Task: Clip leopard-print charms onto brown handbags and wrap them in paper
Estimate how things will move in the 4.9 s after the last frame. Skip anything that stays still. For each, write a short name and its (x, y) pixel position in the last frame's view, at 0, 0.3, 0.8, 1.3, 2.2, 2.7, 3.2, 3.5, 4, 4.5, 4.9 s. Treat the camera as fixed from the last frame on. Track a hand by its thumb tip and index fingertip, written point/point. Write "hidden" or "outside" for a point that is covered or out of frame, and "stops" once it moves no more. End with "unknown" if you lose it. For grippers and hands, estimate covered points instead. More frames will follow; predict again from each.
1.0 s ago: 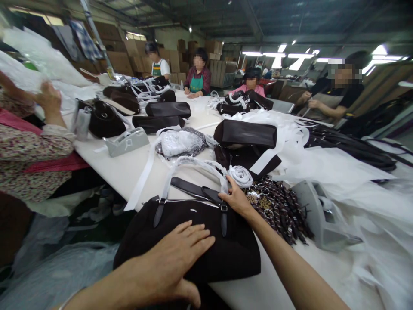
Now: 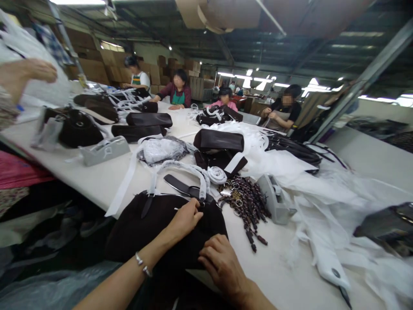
leopard-print charm with ring and braided cord: hidden hidden hidden (229, 194) (224, 220) (223, 236) (215, 245) (214, 256) (217, 261) (202, 268) (221, 259)
left hand: (202, 214)/(201, 209) (204, 207)/(201, 202) (204, 206)/(201, 205) (200, 208)/(201, 205) (223, 223)/(226, 216) (227, 237)/(226, 232) (219, 242)/(221, 249) (216, 241)/(218, 254) (218, 239)/(214, 259) (217, 250)/(205, 268) (218, 247)/(217, 251)
right hand: (201, 260)/(200, 260) (213, 247)/(210, 248) (227, 199)/(222, 198) (233, 190)/(230, 186) (245, 167)/(249, 165) (252, 188)/(256, 184) (251, 211)/(251, 204) (238, 240)/(232, 219) (221, 256)/(220, 227) (220, 251)/(215, 248) (218, 241)/(221, 238)

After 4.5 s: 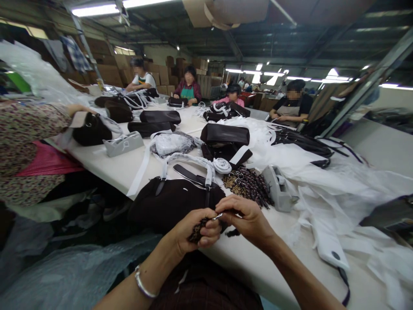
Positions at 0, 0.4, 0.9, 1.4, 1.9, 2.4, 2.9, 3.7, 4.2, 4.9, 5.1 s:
leopard-print charm with ring and braided cord: (205, 226) (221, 222) (213, 228) (206, 233) (213, 222) (207, 217) (213, 216) (201, 209) (208, 201) stops
left hand: (218, 215)/(207, 228) (218, 213)/(218, 217) (212, 208)/(216, 213) (208, 207)/(210, 211) (212, 213)/(211, 218) (206, 201)/(205, 208) (209, 195)/(208, 203) (211, 190)/(206, 187) stops
right hand: (220, 215)/(216, 213) (219, 209)/(222, 208) (214, 208)/(218, 215) (211, 218)/(212, 219) (216, 211)/(218, 218) (215, 206)/(209, 209) (215, 197)/(215, 205) (204, 203)/(202, 206) (214, 185)/(216, 193) (214, 184)/(217, 190) (211, 186)/(214, 192)

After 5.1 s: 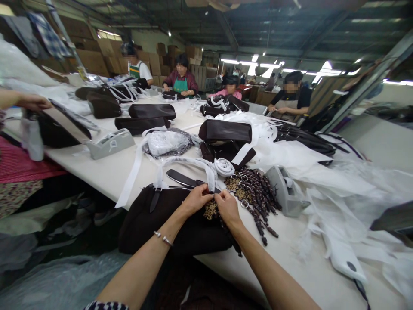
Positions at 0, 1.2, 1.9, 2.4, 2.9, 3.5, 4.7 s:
leopard-print charm with ring and braided cord: (212, 209) (214, 219) (205, 219) (204, 220) (205, 220) (205, 212) (200, 219)
left hand: (215, 197)/(211, 195) (219, 217)/(212, 217) (213, 213)/(209, 212) (215, 212)/(208, 213) (217, 210)/(208, 212) (217, 216)/(212, 206) unknown
right hand: (216, 195)/(220, 201) (217, 226)/(219, 220) (310, 217)/(304, 219) (326, 180)/(321, 178) (307, 170)/(306, 164) (305, 256)/(295, 241) (310, 253)/(304, 251)

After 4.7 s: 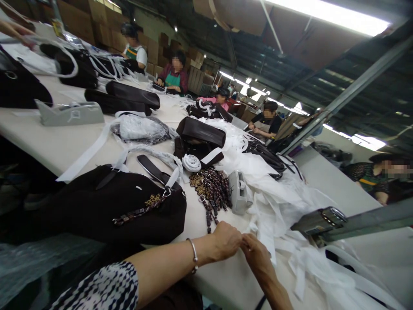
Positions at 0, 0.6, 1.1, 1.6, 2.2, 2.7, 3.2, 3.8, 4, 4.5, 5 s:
leopard-print charm with ring and braided cord: (152, 202) (152, 202) (152, 202) (158, 195) (163, 196) (159, 209) (159, 210) (162, 210) (159, 208) (159, 208) (156, 203)
thin string loop: (243, 239) (175, 205) (177, 208) (195, 191) (173, 186) (168, 187) (167, 188) (166, 187) (173, 187) (175, 191) (169, 194)
right hand: (240, 241)/(237, 241) (239, 237)/(239, 222) (187, 200)/(183, 201) (204, 184)/(204, 182) (177, 188)/(174, 191) (173, 185)/(170, 185) (172, 187)/(170, 188) (170, 186)/(168, 189) (178, 184)/(176, 187) (179, 190)/(177, 193) (174, 194)/(170, 197)

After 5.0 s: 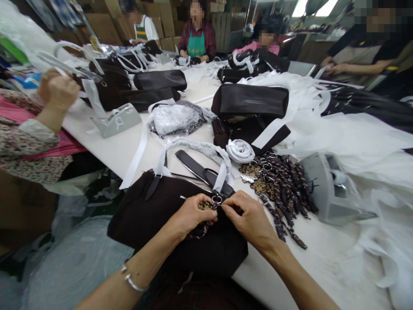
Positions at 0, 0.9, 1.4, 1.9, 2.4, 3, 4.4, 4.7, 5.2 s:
leopard-print charm with ring and braided cord: (206, 209) (208, 212) (206, 213) (206, 214) (210, 219) (213, 222) (208, 213) (211, 212) (212, 208)
left hand: (220, 213)/(214, 206) (209, 204)/(212, 205) (208, 203)/(212, 205) (207, 199)/(211, 209) (211, 202)/(213, 209) (211, 208)/(214, 213) (210, 198)/(214, 201) (209, 198)/(215, 200) (206, 199)/(212, 199)
right hand: (226, 206)/(223, 210) (220, 203)/(220, 209) (218, 201)/(219, 208) (219, 205)/(219, 210) (220, 206)/(215, 211) (221, 211)/(221, 214) (223, 201)/(219, 202) (223, 199)/(222, 198) (221, 197)/(223, 194)

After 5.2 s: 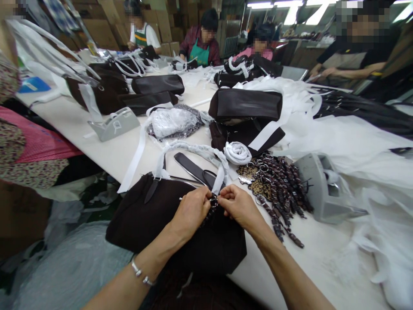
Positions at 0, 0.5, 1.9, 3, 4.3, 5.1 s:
left hand: (206, 201)/(211, 200) (203, 198)/(206, 200) (211, 209)/(212, 212) unknown

